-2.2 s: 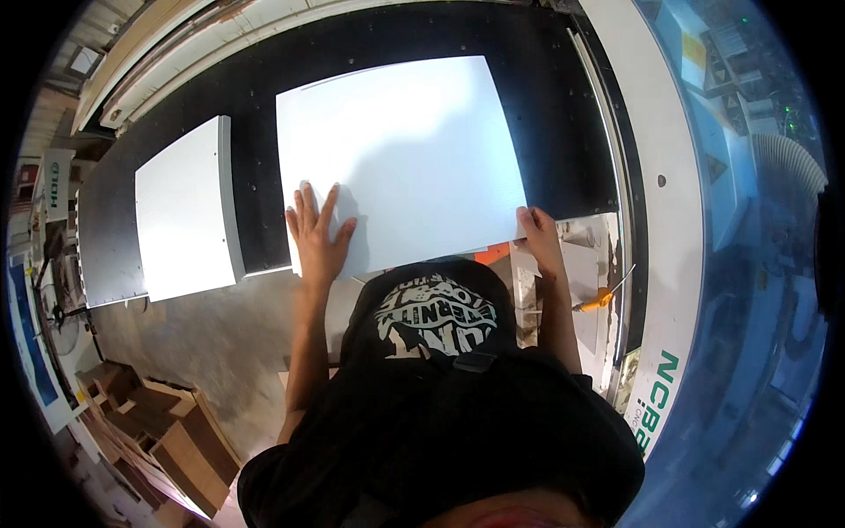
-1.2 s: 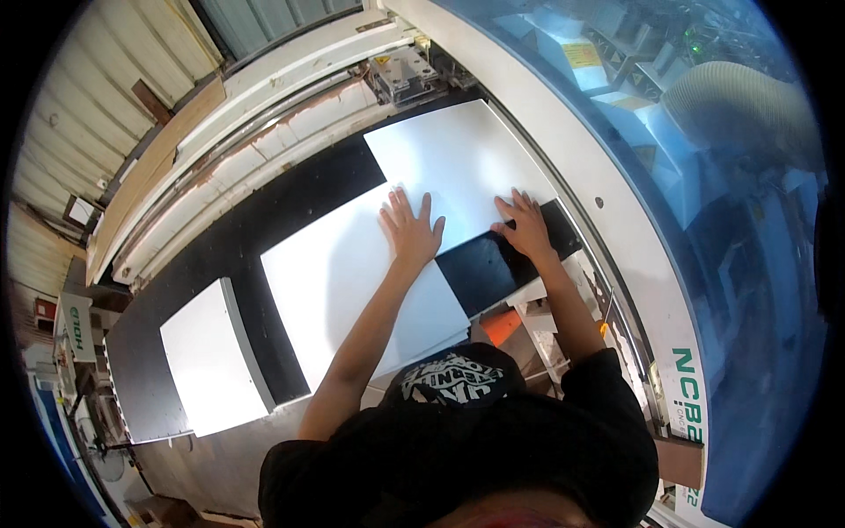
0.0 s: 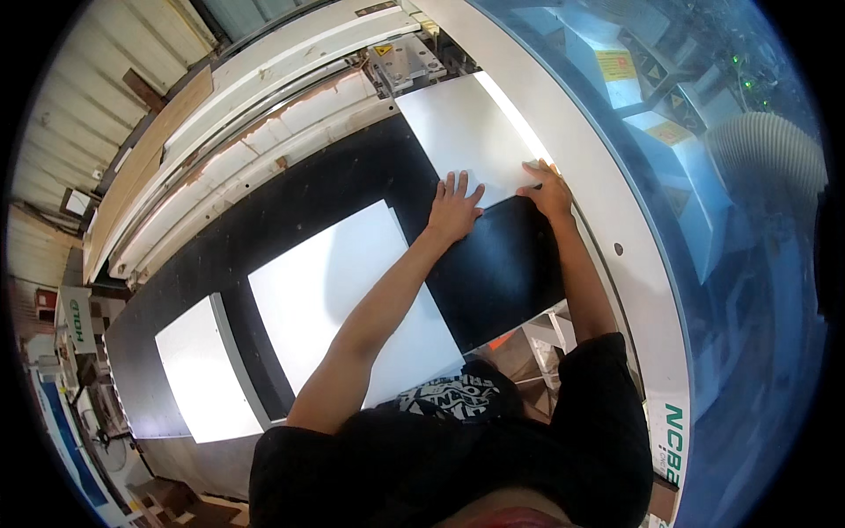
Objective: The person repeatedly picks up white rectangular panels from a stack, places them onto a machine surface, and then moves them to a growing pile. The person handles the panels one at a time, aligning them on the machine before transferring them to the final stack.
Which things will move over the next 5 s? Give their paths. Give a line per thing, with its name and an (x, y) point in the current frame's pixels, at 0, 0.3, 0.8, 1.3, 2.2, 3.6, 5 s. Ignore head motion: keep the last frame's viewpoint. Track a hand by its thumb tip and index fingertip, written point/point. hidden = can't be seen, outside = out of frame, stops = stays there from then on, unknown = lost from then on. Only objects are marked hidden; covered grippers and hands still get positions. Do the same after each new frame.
white rectangular panel: (346, 304) (346, 304) (346, 304) (346, 304) (346, 304) (352, 312) (276, 239)
yellow air blow gun: (600, 364) (600, 364) (600, 364) (600, 364) (600, 364) (600, 364) (524, 433)
left hand: (481, 210)/(482, 185) (461, 188)/(432, 160) unknown
right hand: (519, 193)/(526, 164) (493, 201)/(531, 169) unknown

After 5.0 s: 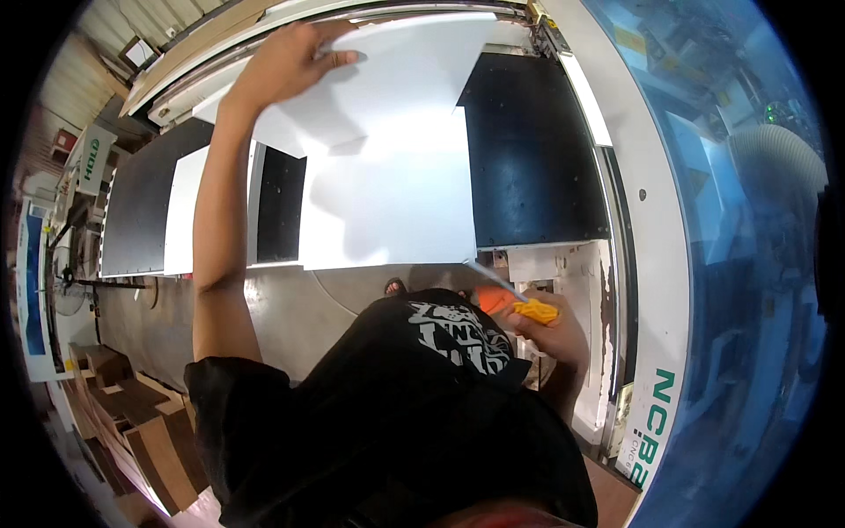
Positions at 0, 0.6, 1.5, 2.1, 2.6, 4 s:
white rectangular panel: (370, 77) (365, 69) (386, 184) (385, 184) (389, 191) (389, 191)
yellow air blow gun: (535, 310) (532, 284) (552, 365) (543, 336) hidden hidden
left hand: (354, 59)/(352, 31) (378, 14)/(363, 13) (417, 273)/(428, 235) (414, 274)/(423, 241) (423, 296)/(428, 291) (360, 328)/(360, 327)
right hand: (509, 317)/(508, 316) (511, 282)/(513, 290) (537, 355)/(544, 357) (523, 327)/(531, 332) (515, 341)/(522, 345) (449, 332)/(455, 332)

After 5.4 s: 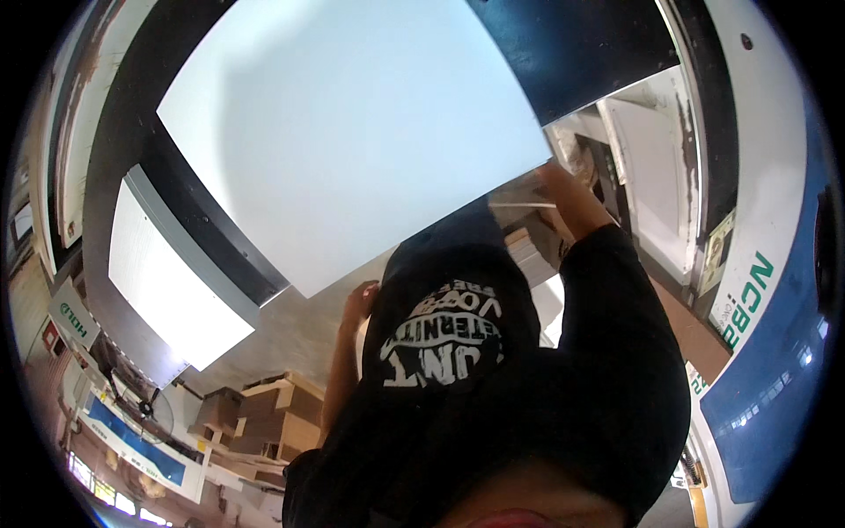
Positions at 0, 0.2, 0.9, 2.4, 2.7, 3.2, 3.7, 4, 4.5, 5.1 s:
white rectangular panel: hidden hidden outside outside outside outside outside outside (218, 184) (176, 294)
yellow air blow gun: hidden (524, 173) (474, 183) (683, 157) hidden hidden hidden hidden hidden hidden
left hand: (376, 287)/(377, 284) (378, 279)/(379, 272) (342, 268)/(342, 260) outside outside outside outside outside (260, 318)/(243, 310) (245, 256)/(197, 267)
right hand: (521, 165)/(524, 162) (530, 184)/(534, 179) (480, 197)/(484, 190) (677, 142)/(676, 148) (678, 152)/(687, 149) outside outside outside (298, 79)/(344, 72) (251, 276)/(252, 259)

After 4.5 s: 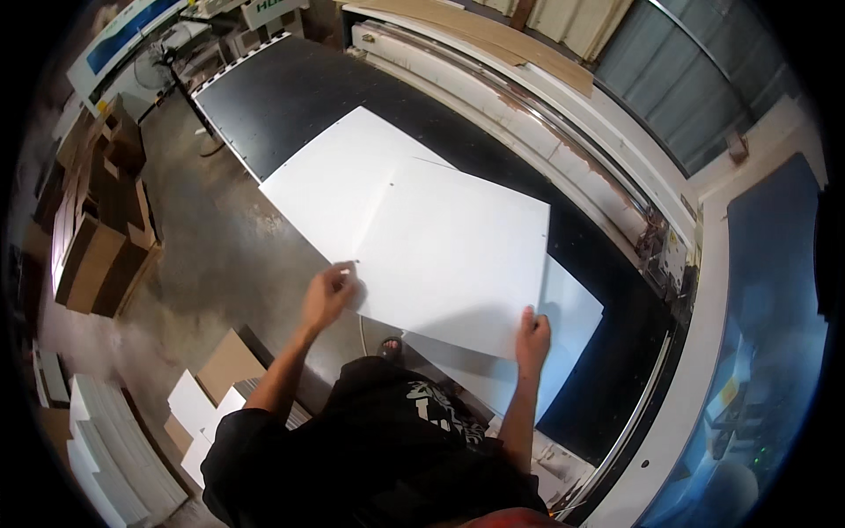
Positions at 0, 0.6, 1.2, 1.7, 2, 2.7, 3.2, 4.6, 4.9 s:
white rectangular panel: (453, 253) (357, 192) (368, 183) stops
white rectangular panel: (554, 330) (554, 330) (554, 330) (516, 313) (565, 314) (602, 310) (609, 316) (619, 337) (618, 339)
left hand: (357, 284)/(353, 264) (407, 275)/(402, 234) (415, 280)/(420, 247) (495, 332)/(511, 304) (563, 339)/(575, 312) (598, 364)/(613, 346) (608, 373)/(622, 354) (605, 368)/(613, 332) unknown
right hand: (529, 309)/(528, 327) (431, 297)/(434, 294) (467, 356)/(466, 349) (534, 383)/(542, 373) (563, 387)/(585, 377) (613, 375)/(633, 368) (622, 383)/(639, 378) (613, 375)/(637, 387) (613, 376)/(637, 388)

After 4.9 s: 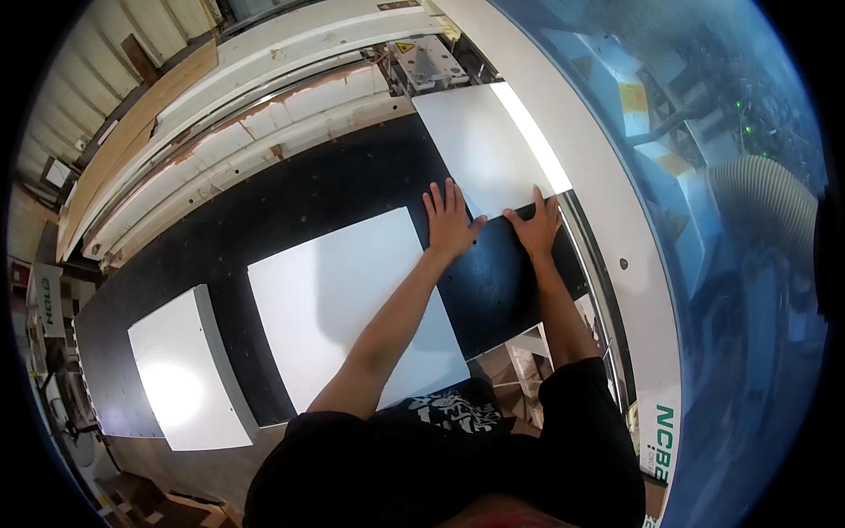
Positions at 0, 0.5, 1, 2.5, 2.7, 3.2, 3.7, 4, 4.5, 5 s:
right hand: (502, 211)/(539, 187) (501, 210)/(536, 186) (510, 196)/(535, 184) (503, 244)/(519, 227) (507, 243)/(520, 223) (524, 232)/(534, 217) (531, 228)/(540, 211) (535, 230)/(540, 214) (519, 245)/(527, 242) (514, 247)/(525, 242)

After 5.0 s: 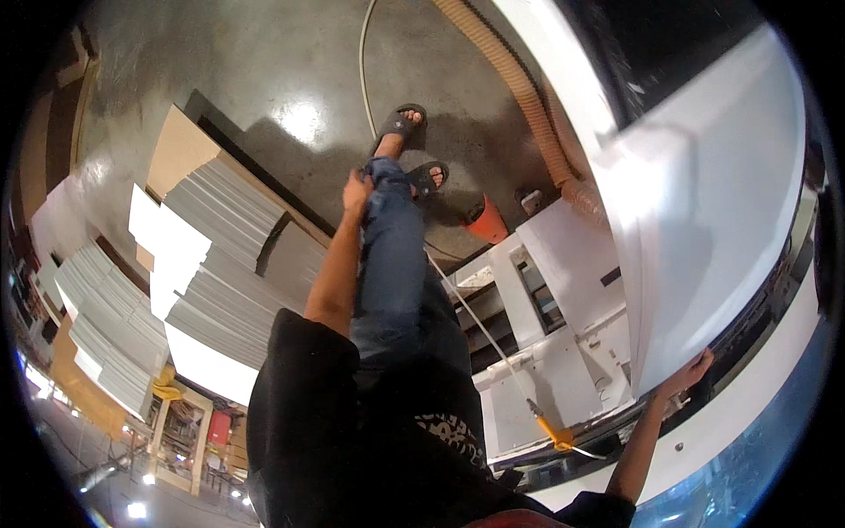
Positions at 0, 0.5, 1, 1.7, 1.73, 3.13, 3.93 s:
yellow air blow gun: (557, 434) (557, 434) (557, 434) (557, 434) (557, 434) (541, 413) (650, 409)
left hand: (369, 178)/(357, 167) (401, 235)/(400, 230) (431, 225)/(429, 217) (341, 192)/(329, 190) (330, 195)/(317, 194) (480, 251)/(472, 224) (317, 131)/(312, 111)
right hand: (702, 350)/(697, 351) (700, 346)/(694, 348) (700, 344)/(692, 348) (702, 342)/(695, 342) (701, 342)/(695, 342) (549, 425)/(549, 421) (648, 411)/(653, 400)

